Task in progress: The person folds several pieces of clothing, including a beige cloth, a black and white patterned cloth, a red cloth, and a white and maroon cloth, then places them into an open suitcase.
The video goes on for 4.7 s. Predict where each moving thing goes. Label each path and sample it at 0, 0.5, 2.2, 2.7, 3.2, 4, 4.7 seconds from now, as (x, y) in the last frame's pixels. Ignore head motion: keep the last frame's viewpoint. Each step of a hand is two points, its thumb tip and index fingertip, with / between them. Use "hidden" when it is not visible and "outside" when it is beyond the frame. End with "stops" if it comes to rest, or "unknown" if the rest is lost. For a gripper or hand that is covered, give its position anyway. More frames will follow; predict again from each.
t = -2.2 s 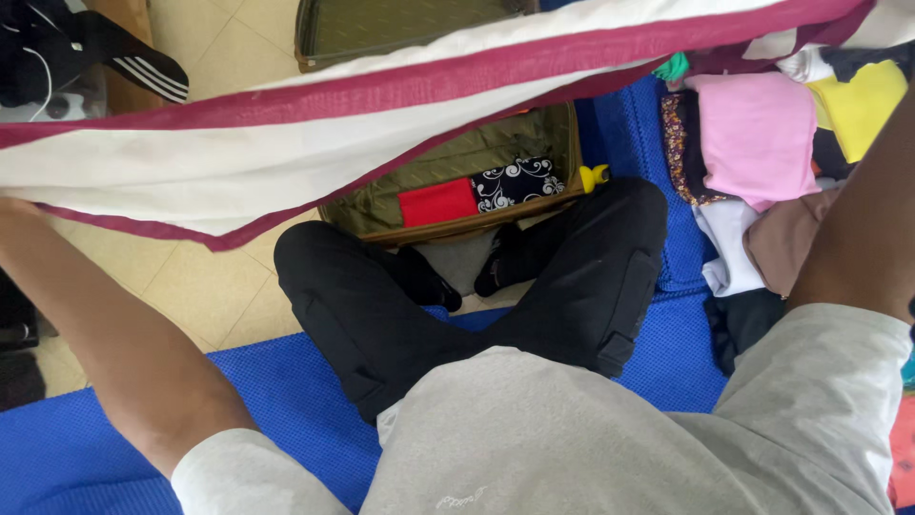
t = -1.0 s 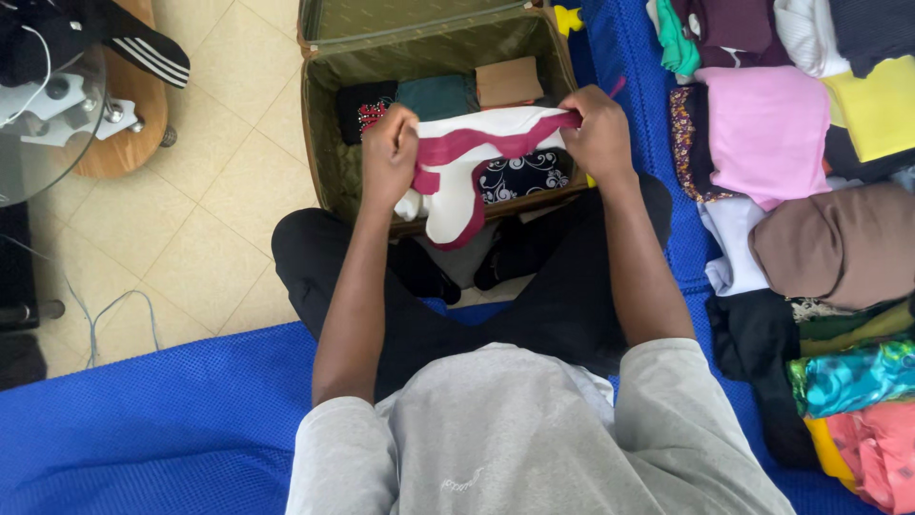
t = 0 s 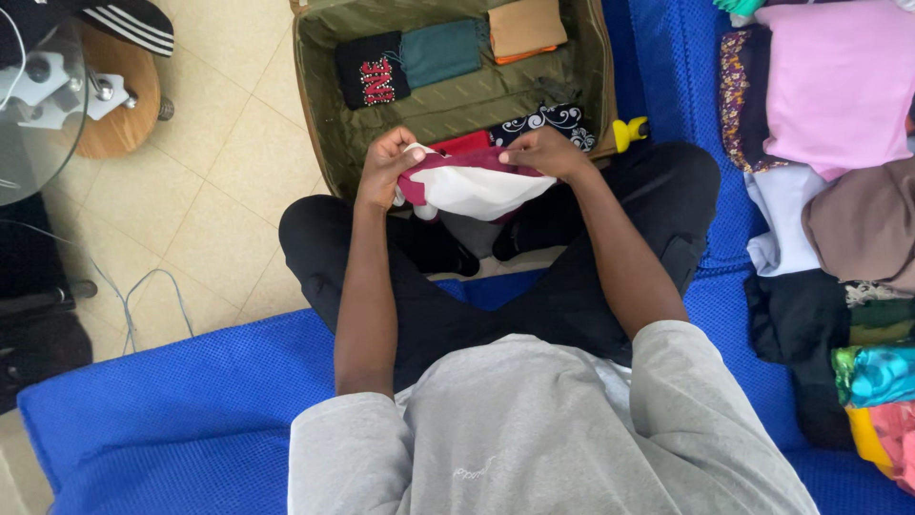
white and maroon cloth: (475, 183) (488, 167) (484, 122) (494, 125) (513, 131) (504, 177) (510, 174)
left hand: (421, 149)/(415, 148) (429, 157)/(417, 134) outside unknown
right hand: (505, 159)/(507, 158) (538, 119)/(545, 121) unknown

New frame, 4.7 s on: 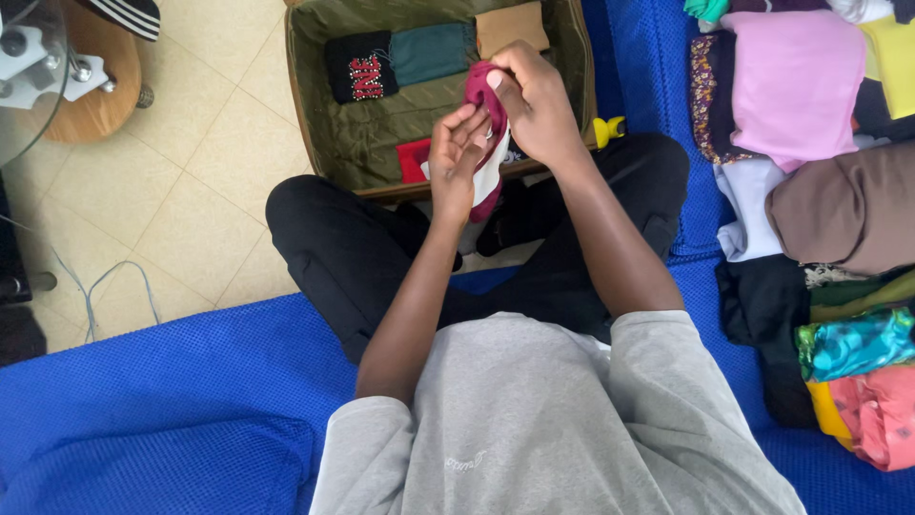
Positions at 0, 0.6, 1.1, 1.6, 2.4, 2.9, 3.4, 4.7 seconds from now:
white and maroon cloth: (489, 143) (551, 120) (579, 153) (640, 227) (583, 124) (401, 70) (418, 77) (488, 116)
left hand: (479, 142)/(472, 112) (437, 159)/(439, 158) (449, 157)/(440, 155) (514, 165)/(505, 156) (304, 128)/(304, 118) (89, 88)/(82, 72) (117, 60)/(104, 32) (280, 94)/(279, 86)
right hand: (488, 75)/(493, 69) outside (722, 164)/(712, 173) (846, 320)/(847, 301) (898, 30)/(888, 47) unknown

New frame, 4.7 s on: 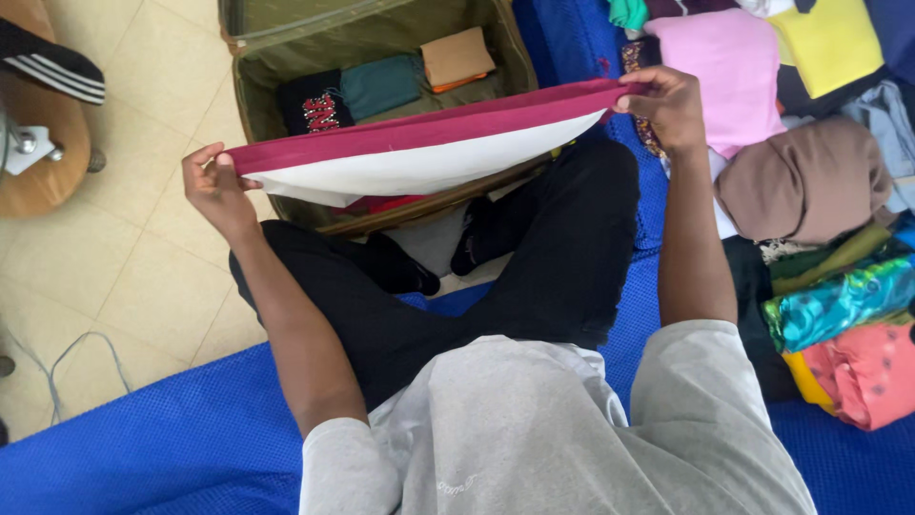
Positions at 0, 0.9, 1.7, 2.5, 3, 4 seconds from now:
white and maroon cloth: (429, 150) (459, 154) (463, 141) (459, 147) (464, 149) (463, 129)
left hand: (228, 158)/(226, 150) (255, 183)/(254, 173) (277, 178)/(259, 177) (257, 186)/(243, 169) (263, 194)/(258, 184) (281, 159)/(280, 150)
right hand: (622, 102)/(627, 81) (655, 77)/(671, 70) (667, 68)/(683, 60) (672, 59)/(674, 56) (676, 62)/(680, 59) (677, 52)/(678, 52)

